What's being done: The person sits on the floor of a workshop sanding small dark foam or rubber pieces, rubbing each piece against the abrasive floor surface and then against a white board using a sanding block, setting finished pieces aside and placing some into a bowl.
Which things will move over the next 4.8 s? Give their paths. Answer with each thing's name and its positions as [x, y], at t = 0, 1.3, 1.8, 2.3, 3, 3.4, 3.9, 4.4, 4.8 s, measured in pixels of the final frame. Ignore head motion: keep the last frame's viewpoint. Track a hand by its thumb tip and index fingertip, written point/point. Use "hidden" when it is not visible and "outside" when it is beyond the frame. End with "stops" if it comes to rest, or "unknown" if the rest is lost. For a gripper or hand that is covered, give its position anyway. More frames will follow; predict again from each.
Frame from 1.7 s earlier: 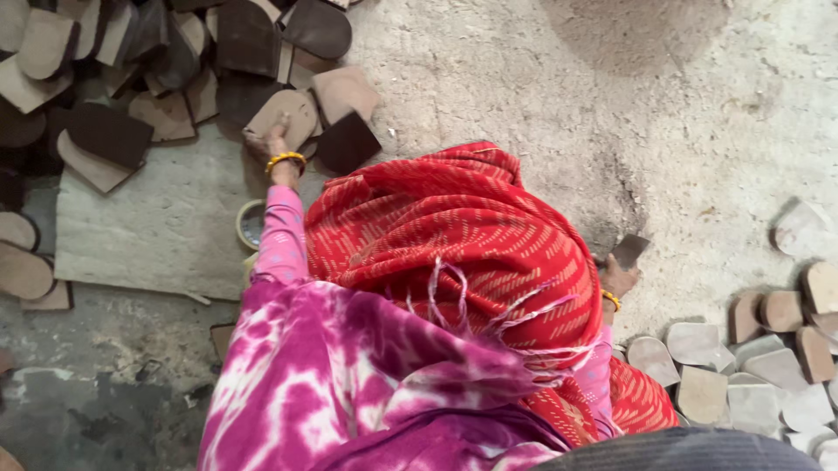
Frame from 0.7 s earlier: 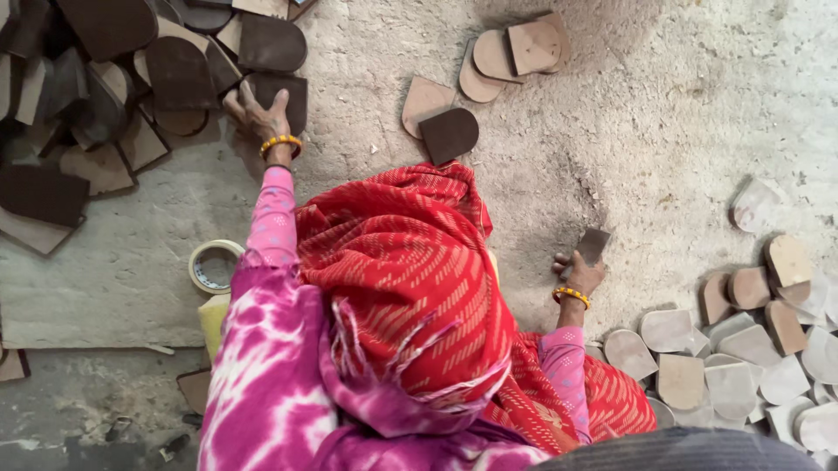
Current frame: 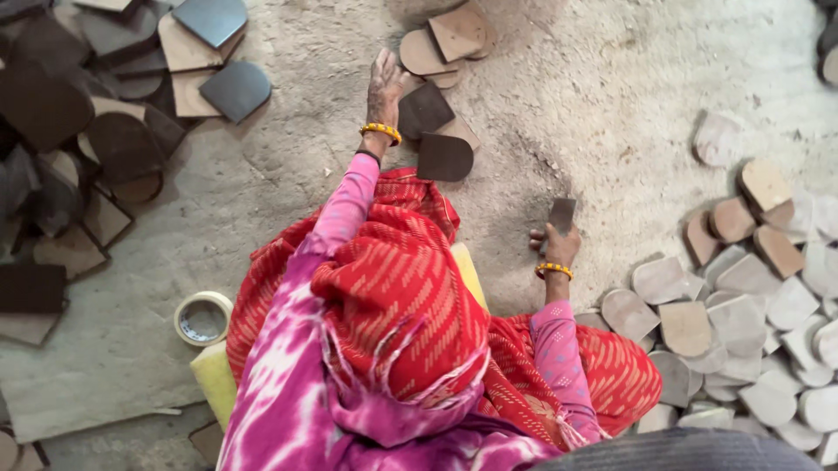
grey rectangular sanding block: [560, 217] [570, 220] [571, 221] [572, 216] [575, 217] [578, 220] [561, 226] [555, 221] [542, 217]
dark arch-shaped rubber piece: [236, 90] [245, 93] [290, 108] [428, 97] [488, 108] stops
dark arch-shaped rubber piece: [424, 111] [475, 84] stops
glossy dark arch-shaped rubber piece: [124, 147] [124, 147] [124, 147] [124, 147] [130, 152] [134, 132] [108, 127] [169, 88] [449, 82]
black arch-shaped rubber piece: hidden hidden [182, 107] [182, 107] [182, 107] [182, 107] [182, 107] [272, 117] [342, 124]
pale tan arch-shaped rubber piece: hidden hidden hidden hidden hidden hidden [152, 141] [197, 75] [468, 89]
left hand: [410, 86]/[391, 55] [256, 97]/[196, 70] [294, 112]/[237, 75] [442, 107]/[438, 87] [198, 158]/[160, 108] [188, 141]/[153, 107] [142, 136]/[111, 107] [204, 101]/[222, 75] [440, 114]/[459, 101]
right hand: [549, 222]/[557, 216] [558, 225]/[564, 220] [558, 224]/[566, 219] [559, 222]/[566, 216] [564, 221]/[570, 215] [565, 224]/[570, 221] [551, 230]/[557, 227] [545, 226]/[551, 221] [531, 222]/[538, 216]

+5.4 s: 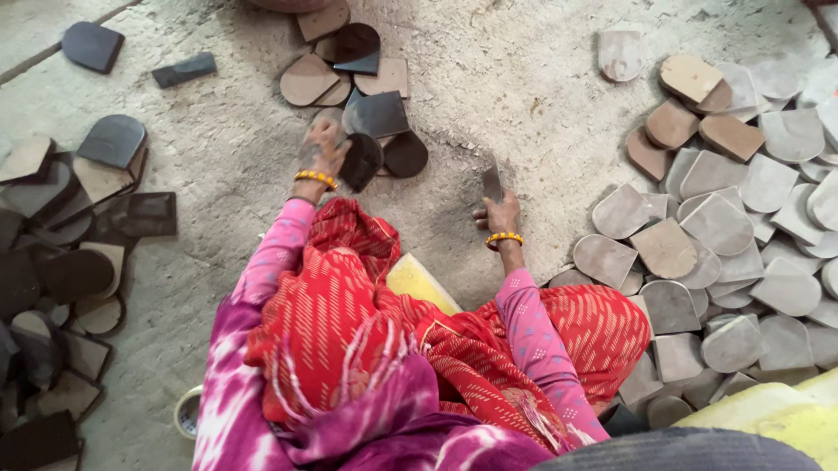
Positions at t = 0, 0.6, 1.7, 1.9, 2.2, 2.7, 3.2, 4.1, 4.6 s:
grey rectangular sanding block: [492, 184] [496, 193] [495, 167] [485, 181] [509, 178] [490, 182] [484, 180] [525, 172] [487, 195]
dark arch-shaped rubber piece: [378, 115] [383, 105] [462, 164] [461, 202] [478, 192] [452, 190] [462, 186] [518, 159] [467, 208]
pale tan arch-shaped rubber piece: [330, 128] hidden [369, 120] stops
left hand: [350, 146]/[343, 129] [385, 140]/[369, 89] [441, 113]/[448, 108] [450, 128]/[455, 130] [446, 174]/[451, 136] [422, 126]/[423, 131] [433, 159]/[429, 132] [468, 145]/[468, 117] [456, 176]/[459, 181]
right hand: [485, 197]/[493, 186] [487, 203]/[494, 193] [489, 177]/[489, 160] [470, 193]/[469, 179] [483, 186]/[490, 175] [463, 196]/[470, 186] [457, 189]/[464, 183] [515, 172]/[508, 163] [483, 190]/[495, 179]

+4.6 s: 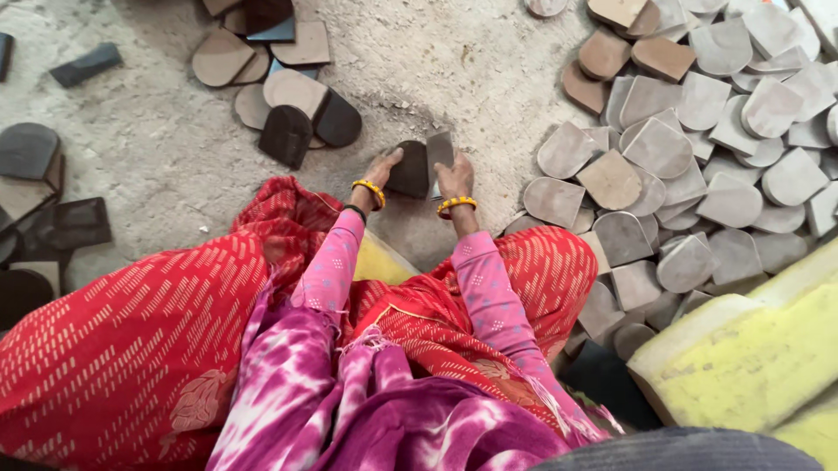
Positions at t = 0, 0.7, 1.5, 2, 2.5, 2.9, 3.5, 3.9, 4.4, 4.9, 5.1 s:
grey rectangular sanding block: [440, 157] [415, 164] [417, 183] [416, 170] [423, 159] [427, 165] [426, 157] [429, 155] [427, 150] [399, 161] [420, 151]
left hand: [406, 142]/[411, 147] [394, 166]/[388, 153] [418, 195]/[411, 163] [417, 194]/[413, 167] [417, 197]/[411, 162] [415, 196]/[410, 162] [407, 188]/[406, 163] [407, 189]/[406, 162] [408, 194]/[406, 164] [408, 185]/[403, 167] [408, 185]/[404, 154]
right hand: [435, 152]/[445, 139] [415, 176]/[416, 152] [429, 194]/[420, 167] [417, 184]/[411, 157] [420, 181]/[417, 156] [424, 185]/[420, 160] [421, 181]/[425, 159] [421, 177]/[426, 156] [421, 166]/[428, 144] [404, 178]/[402, 151] [422, 167]/[424, 140]

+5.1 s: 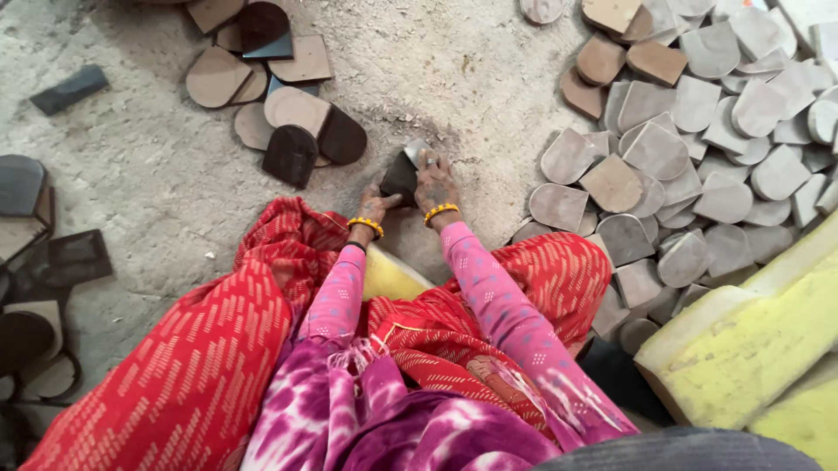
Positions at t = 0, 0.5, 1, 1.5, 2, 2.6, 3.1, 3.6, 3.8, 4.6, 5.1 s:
grey rectangular sanding block: [418, 157] [422, 161] [413, 159] [412, 152] [416, 152] [401, 185] [418, 162] [450, 156] [447, 158] [446, 156] [411, 145]
left hand: [407, 191]/[401, 161] [409, 194]/[403, 163] [408, 194]/[405, 169] [406, 196]/[402, 171] [410, 191]/[405, 170] [410, 195]/[403, 167] [414, 183]/[403, 169] [398, 174]/[386, 153] [410, 183]/[398, 149] [399, 167]/[391, 164] [409, 194]/[403, 175]
right hand: [420, 173]/[421, 146] [415, 175]/[420, 153] [418, 181]/[413, 154] [412, 180]/[410, 154] [414, 180]/[414, 155] [414, 191]/[410, 167] [414, 176]/[419, 160] [450, 140]/[456, 147] [449, 143]/[454, 144] [436, 157]/[433, 132] [417, 169]/[411, 143]

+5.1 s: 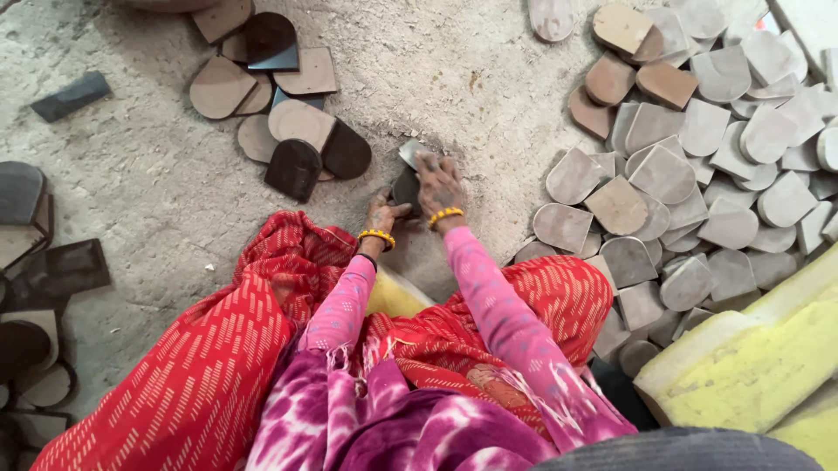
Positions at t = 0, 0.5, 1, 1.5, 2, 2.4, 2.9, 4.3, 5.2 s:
grey rectangular sanding block: [415, 156] [419, 161] [429, 166] [434, 165] [431, 167] [430, 184] [434, 188] [434, 173] [409, 190]
right hand: [420, 180]/[416, 153] [421, 180]/[418, 156] [430, 184]/[429, 162] [432, 188]/[432, 161] [430, 190]/[428, 162] [433, 203]/[429, 175] [434, 206]/[438, 178] [433, 203]/[434, 174] [418, 209]/[414, 178]

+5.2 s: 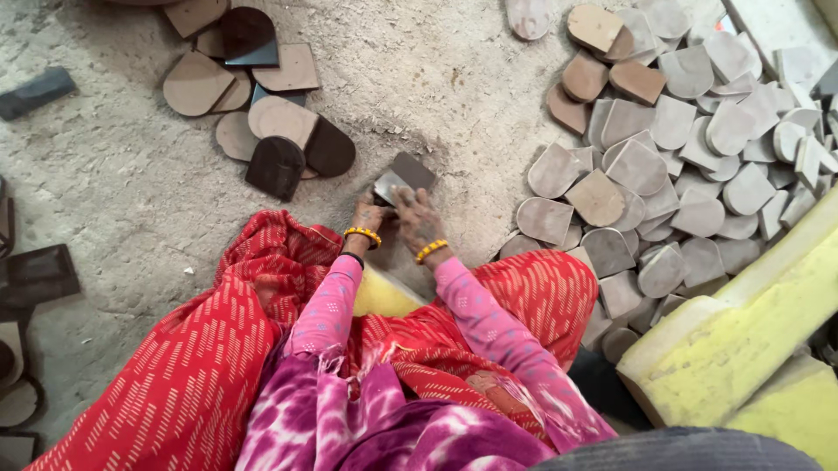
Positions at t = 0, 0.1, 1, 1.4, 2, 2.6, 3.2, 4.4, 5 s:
grey rectangular sanding block: [392, 188] [408, 176] [425, 163] [421, 172] [414, 171] [390, 188] [403, 174] [385, 182] [361, 198]
dark arch-shaped rubber piece: [407, 178] [404, 182] [393, 173] [402, 189] [396, 196] [383, 202] [383, 192] stops
left hand: [403, 204]/[395, 182] [402, 205]/[391, 181] [381, 186]/[376, 167] [404, 197]/[407, 179] [395, 205]/[409, 183] [390, 196]/[393, 180] [387, 198]/[387, 181] [378, 201]/[377, 195] [378, 202]/[381, 189]
right hand: [401, 207]/[397, 176] [407, 204]/[408, 171] [434, 182]/[436, 153] [420, 192]/[425, 158] [414, 194]/[416, 161] [413, 203]/[410, 167] [406, 201]/[409, 165] [393, 207]/[388, 179] [390, 209]/[378, 178]

